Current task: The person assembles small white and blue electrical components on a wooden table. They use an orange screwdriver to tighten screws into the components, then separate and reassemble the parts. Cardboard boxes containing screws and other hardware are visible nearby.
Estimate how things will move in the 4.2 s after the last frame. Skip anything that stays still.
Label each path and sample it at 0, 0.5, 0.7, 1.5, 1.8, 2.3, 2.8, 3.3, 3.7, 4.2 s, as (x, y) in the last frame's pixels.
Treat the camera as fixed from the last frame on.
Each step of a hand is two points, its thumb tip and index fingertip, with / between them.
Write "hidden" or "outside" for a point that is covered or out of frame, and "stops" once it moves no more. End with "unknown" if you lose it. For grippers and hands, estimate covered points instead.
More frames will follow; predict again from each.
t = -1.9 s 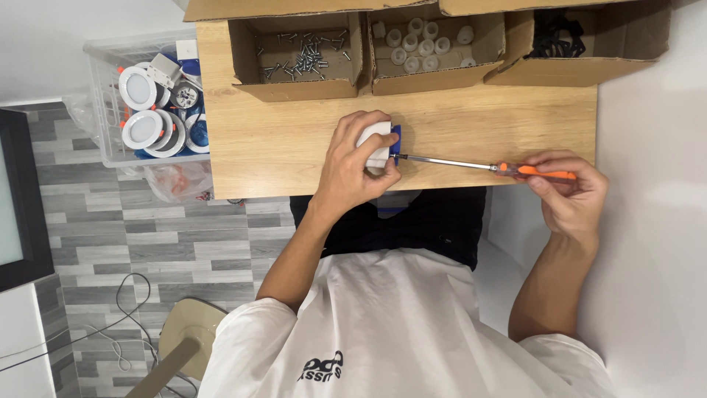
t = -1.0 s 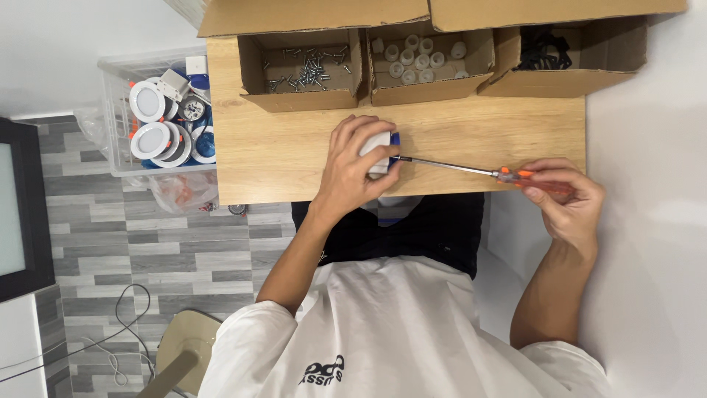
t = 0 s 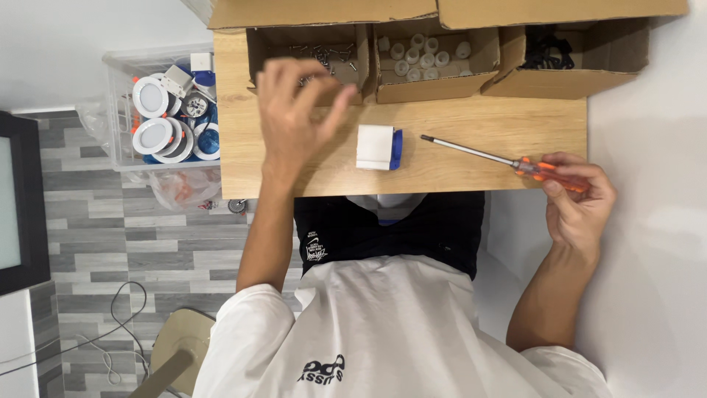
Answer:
orange-handled screwdriver: (513, 164) (510, 168) (511, 171) (496, 179) (493, 178) stops
left hand: (355, 89)/(336, 89) (404, 168)/(386, 126) (405, 172)/(392, 128) (404, 173)/(393, 156) (403, 171)/(396, 156) (404, 172)/(402, 155) stops
right hand: (548, 181)/(559, 174) (564, 178)/(563, 170) (566, 181)/(564, 171) (544, 190)/(553, 180) (542, 191)/(548, 178) (538, 175)/(521, 192) (524, 193)/(525, 179) (533, 176)/(519, 173) (518, 191)/(526, 171) (518, 194)/(533, 172)

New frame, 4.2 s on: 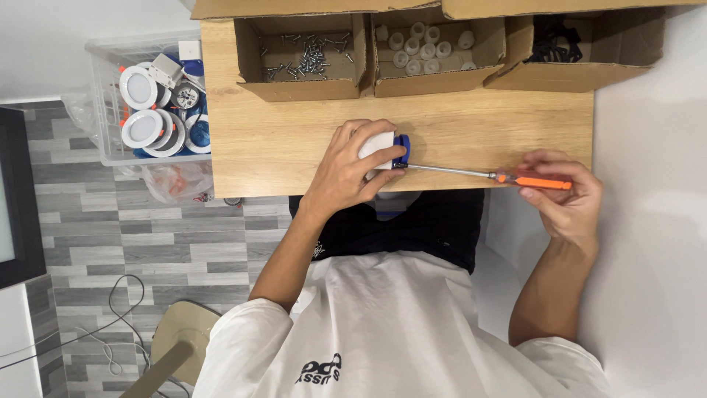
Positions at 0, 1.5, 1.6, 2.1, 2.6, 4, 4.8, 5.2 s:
orange-handled screwdriver: (492, 176) (493, 176) (493, 175) (493, 176) (493, 180) (505, 178) (518, 176) (520, 163)
small silver screw: (400, 165) (400, 166) (400, 166) (400, 166) (401, 167) (403, 164) (326, 64) hidden
left hand: (403, 169)/(403, 153) (406, 169)/(404, 152) (405, 168)/(404, 152) (407, 168)/(405, 151) (407, 168)/(406, 151) (404, 159)/(404, 150) (342, 71)/(321, 70) (410, 179)/(395, 129)
right hand: (523, 193)/(539, 170) (530, 181)/(533, 174) (526, 188)/(538, 175) (529, 182)/(536, 173) (533, 173)/(528, 174) (544, 189)/(551, 183) (561, 193)/(568, 188) (556, 190)/(568, 179)

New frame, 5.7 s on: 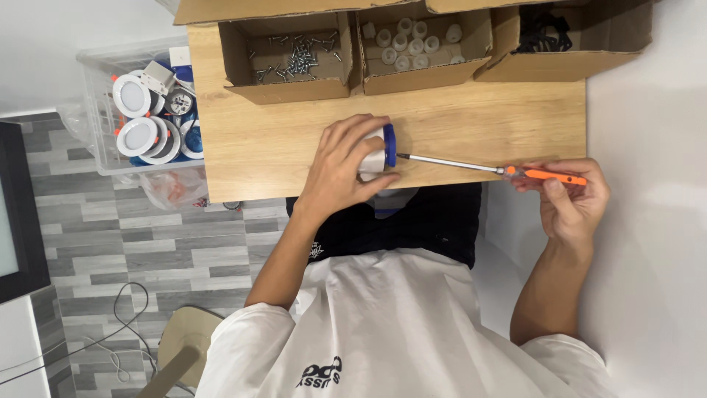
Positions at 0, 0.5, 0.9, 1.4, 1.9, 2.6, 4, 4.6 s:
orange-handled screwdriver: (497, 170) (489, 175) (486, 174) stops
right hand: (550, 179)/(552, 170) (540, 181)/(540, 171) (535, 176)/(535, 168) (519, 186)/(523, 171) (528, 167)/(515, 170) (523, 172)/(524, 164) (516, 182)/(519, 165) (508, 189)/(521, 164)

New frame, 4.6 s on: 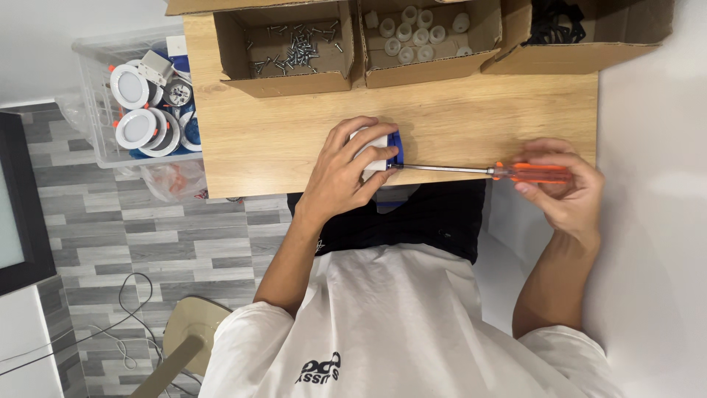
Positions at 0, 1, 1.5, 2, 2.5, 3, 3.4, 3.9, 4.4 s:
orange-handled screwdriver: (489, 170) (491, 171) (490, 170) (493, 172) (505, 176) (502, 138) (481, 130) (481, 136) (482, 140)
blue socket with black core: (395, 148) (395, 149) (394, 148) (395, 149) (392, 143) (396, 152) (396, 152) (396, 152) (380, 163)
small silver screw: (394, 167) (394, 165) (393, 165) (393, 165) (399, 168) (309, 63) hidden hidden hidden
left hand: (395, 166)/(393, 154) (392, 166)/(395, 154) (388, 165)/(391, 154) (389, 161)/(392, 155) (398, 164)/(394, 168) (311, 64)/(299, 68) (383, 136)/(364, 117) (395, 175)/(407, 140) (391, 193)/(402, 160)
right hand: (515, 187)/(529, 161) (527, 177)/(534, 168) (526, 178)/(537, 167) (533, 172)/(532, 167) (550, 189)/(558, 183) (533, 151)/(545, 147) (505, 148)/(517, 139) (498, 152)/(509, 147) (497, 157)/(506, 152)

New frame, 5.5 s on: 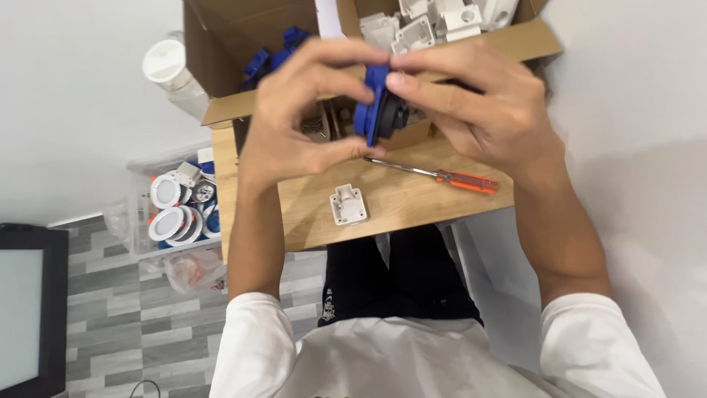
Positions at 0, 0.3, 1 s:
blue socket with black core: (376, 105) (380, 74) (225, 31)
black rubber gasket: (384, 111) (396, 77) (487, 72)
left hand: (380, 145)/(372, 97) (396, 108)/(375, 63) (196, 70)/(179, 0)
right hand: (410, 90)/(393, 80) (423, 43)/(412, 49) (493, 68)/(482, 65)

